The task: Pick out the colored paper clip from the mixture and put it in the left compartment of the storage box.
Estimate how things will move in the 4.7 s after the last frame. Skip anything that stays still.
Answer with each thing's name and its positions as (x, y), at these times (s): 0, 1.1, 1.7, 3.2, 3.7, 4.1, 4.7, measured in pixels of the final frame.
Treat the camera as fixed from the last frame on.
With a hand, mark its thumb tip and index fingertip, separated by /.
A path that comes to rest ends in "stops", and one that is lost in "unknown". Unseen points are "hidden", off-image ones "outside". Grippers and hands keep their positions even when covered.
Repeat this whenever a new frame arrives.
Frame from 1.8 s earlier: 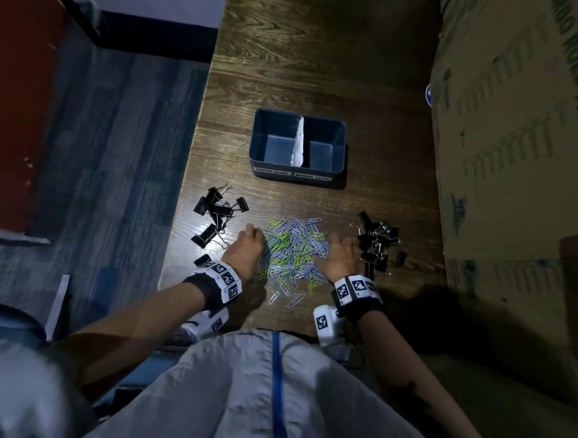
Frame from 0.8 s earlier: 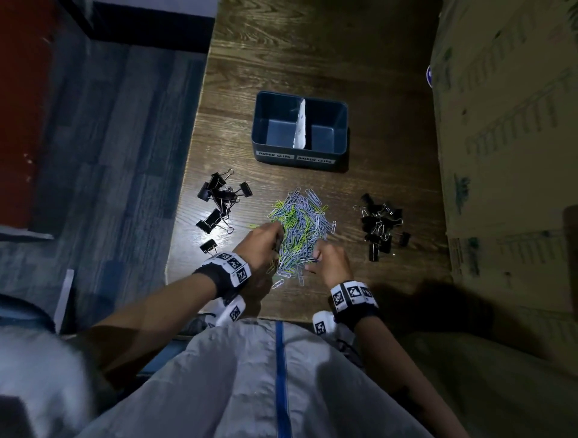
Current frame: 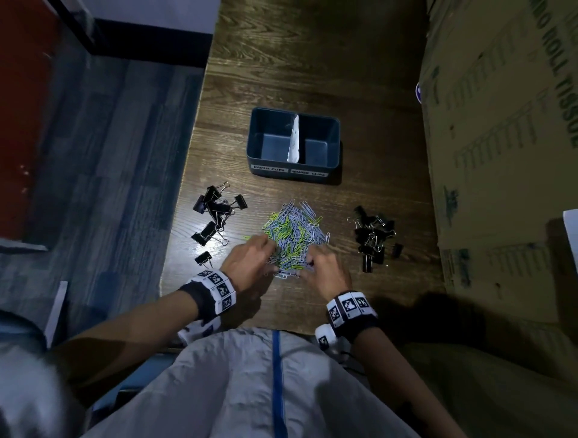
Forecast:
pile of colored paper clips: (293, 235) (298, 240) (298, 253) (295, 253) (290, 254) (293, 252) (289, 248)
left hand: (277, 269)/(271, 250) (290, 274)/(295, 209) (277, 245)/(290, 236) (270, 264)/(289, 223) (272, 237)/(278, 235) (273, 219)/(284, 212) (277, 127)/(278, 116)
right hand: (299, 273)/(308, 263) (308, 272)/(303, 214) (314, 247)/(306, 239) (300, 247)/(289, 207) (304, 248)/(297, 230) (310, 240)/(308, 233) (309, 178)/(308, 174)

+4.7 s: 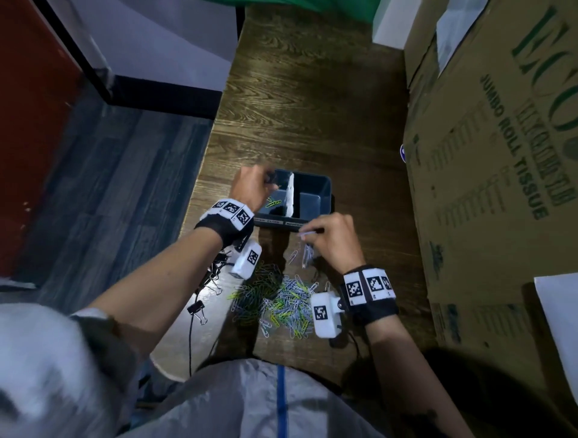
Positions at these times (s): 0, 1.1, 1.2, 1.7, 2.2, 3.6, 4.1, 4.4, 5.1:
left hand: (273, 186)/(275, 177) (258, 300)/(272, 279) (260, 294)/(270, 280) (262, 263)/(268, 260) (268, 169)/(271, 161) (255, 283)/(265, 282) (263, 213)/(265, 207) (270, 183)/(273, 176) (250, 310)/(254, 277)
right hand: (302, 235)/(301, 231) (297, 304)/(289, 275) (297, 301)/(291, 277) (308, 280)/(307, 275) (303, 249)/(304, 244) (306, 289)/(299, 281) (311, 273)/(309, 267) (311, 232)/(309, 229) (297, 277)/(300, 245)

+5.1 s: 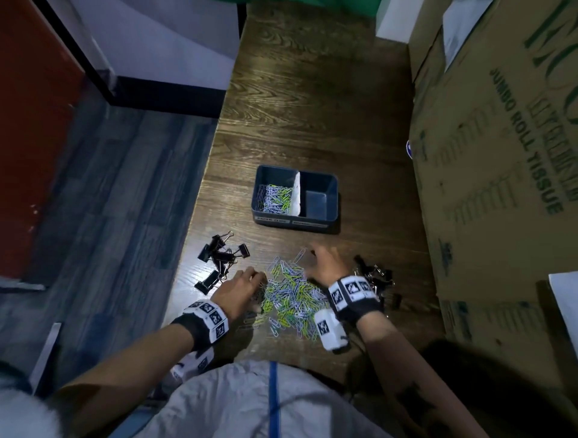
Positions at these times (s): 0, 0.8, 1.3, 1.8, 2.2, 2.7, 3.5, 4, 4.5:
left hand: (259, 310)/(262, 277) (268, 291)/(278, 285) (270, 232)/(275, 235) (262, 212)/(262, 205) (251, 274)/(257, 263) (284, 285)/(275, 254) (264, 292)/(278, 278) (269, 238)/(275, 236) (261, 219)/(273, 205)
right hand: (305, 277)/(307, 244) (313, 290)/(300, 276) (312, 284)/(308, 269) (303, 215)/(304, 200) (278, 182)/(280, 161) (306, 301)/(320, 256) (320, 294)/(302, 289) (311, 280)/(305, 282) (299, 193)/(292, 193)

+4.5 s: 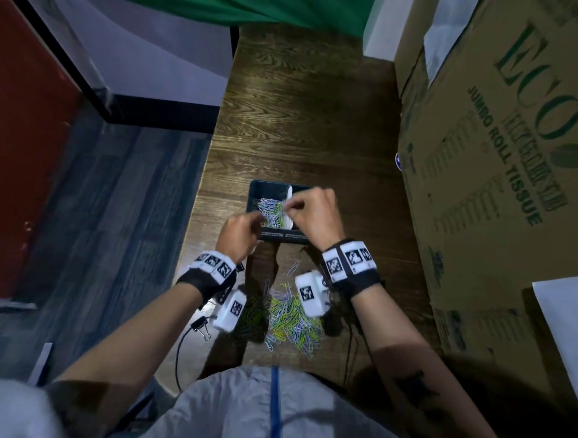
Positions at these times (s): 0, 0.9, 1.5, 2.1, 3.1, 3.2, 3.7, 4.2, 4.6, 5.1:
pile of colored paper clips: (285, 318) (289, 317) (283, 312) (281, 311) (290, 326) (291, 328) (281, 312) (277, 306) stops
left hand: (254, 234)/(266, 219) (247, 333)/(261, 303) (266, 298)/(270, 297) (276, 206)/(275, 194) (309, 295)/(303, 257) (308, 304)/(305, 267) (258, 323)/(257, 303) (266, 337)/(261, 338) (235, 337)/(234, 329) (255, 325)/(261, 309)
right hand: (290, 208)/(283, 208) (312, 348)/(320, 306) (297, 311)/(294, 297) (300, 263)/(300, 252) (320, 305)/(334, 286) (318, 313)/(335, 293) (298, 318)/(304, 302) (289, 344)/(301, 334) (299, 329)/(305, 314) (286, 324)/(290, 309)

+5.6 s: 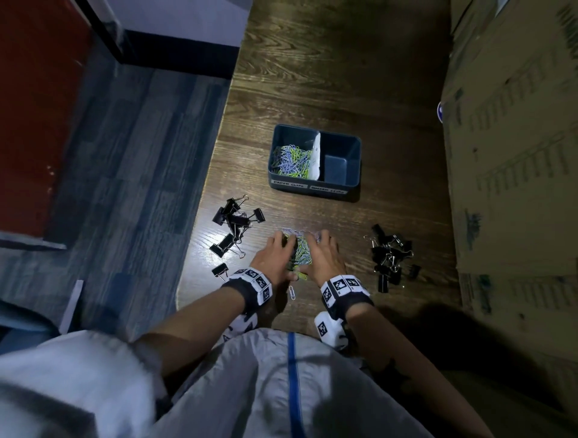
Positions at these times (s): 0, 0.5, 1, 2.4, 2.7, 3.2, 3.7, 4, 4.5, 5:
pile of colored paper clips: (300, 253) (305, 254) (306, 254) (301, 257) (301, 261) (302, 261) (303, 262) (310, 265) (310, 268) (305, 263)
left hand: (295, 278)/(294, 235) (282, 247)/(291, 243) (308, 153)/(306, 139) (282, 258)/(285, 250) (282, 241)/(283, 239) (301, 154)/(295, 141) (291, 235)/(288, 216) (305, 259)/(302, 228) (317, 240)/(312, 211) (291, 277)/(292, 243)
right hand: (300, 271)/(307, 235) (325, 253)/(318, 248) (330, 233)/(330, 237) (325, 266)/(308, 254) (317, 264)/(313, 251) (324, 235)/(324, 228) (304, 143)/(304, 127) (317, 210)/(315, 206) (323, 282)/(337, 253) (310, 285)/(320, 247)

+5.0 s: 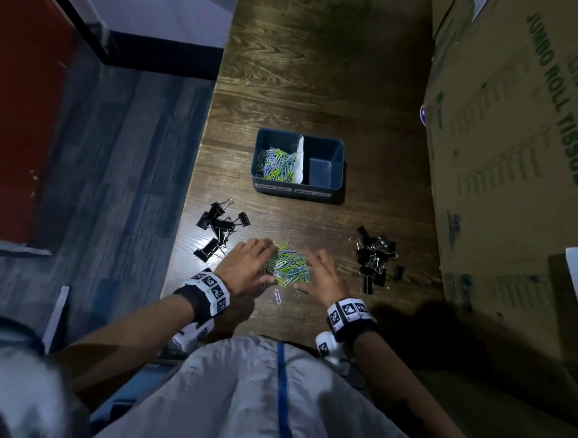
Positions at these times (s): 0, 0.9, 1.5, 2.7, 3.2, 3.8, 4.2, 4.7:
left hand: (276, 281)/(276, 246) (268, 260)/(278, 252) (279, 162)/(278, 150) (259, 297)/(260, 260) (274, 288)/(273, 246) (274, 266)/(282, 252) (275, 245)/(280, 241) (281, 157)/(281, 149)
right hand: (295, 288)/(305, 250) (311, 272)/(307, 271) (309, 223)/(306, 225) (311, 301)/(317, 269) (300, 296)/(303, 249) (305, 274)/(301, 254) (309, 273)/(306, 273) (305, 225)/(305, 224)

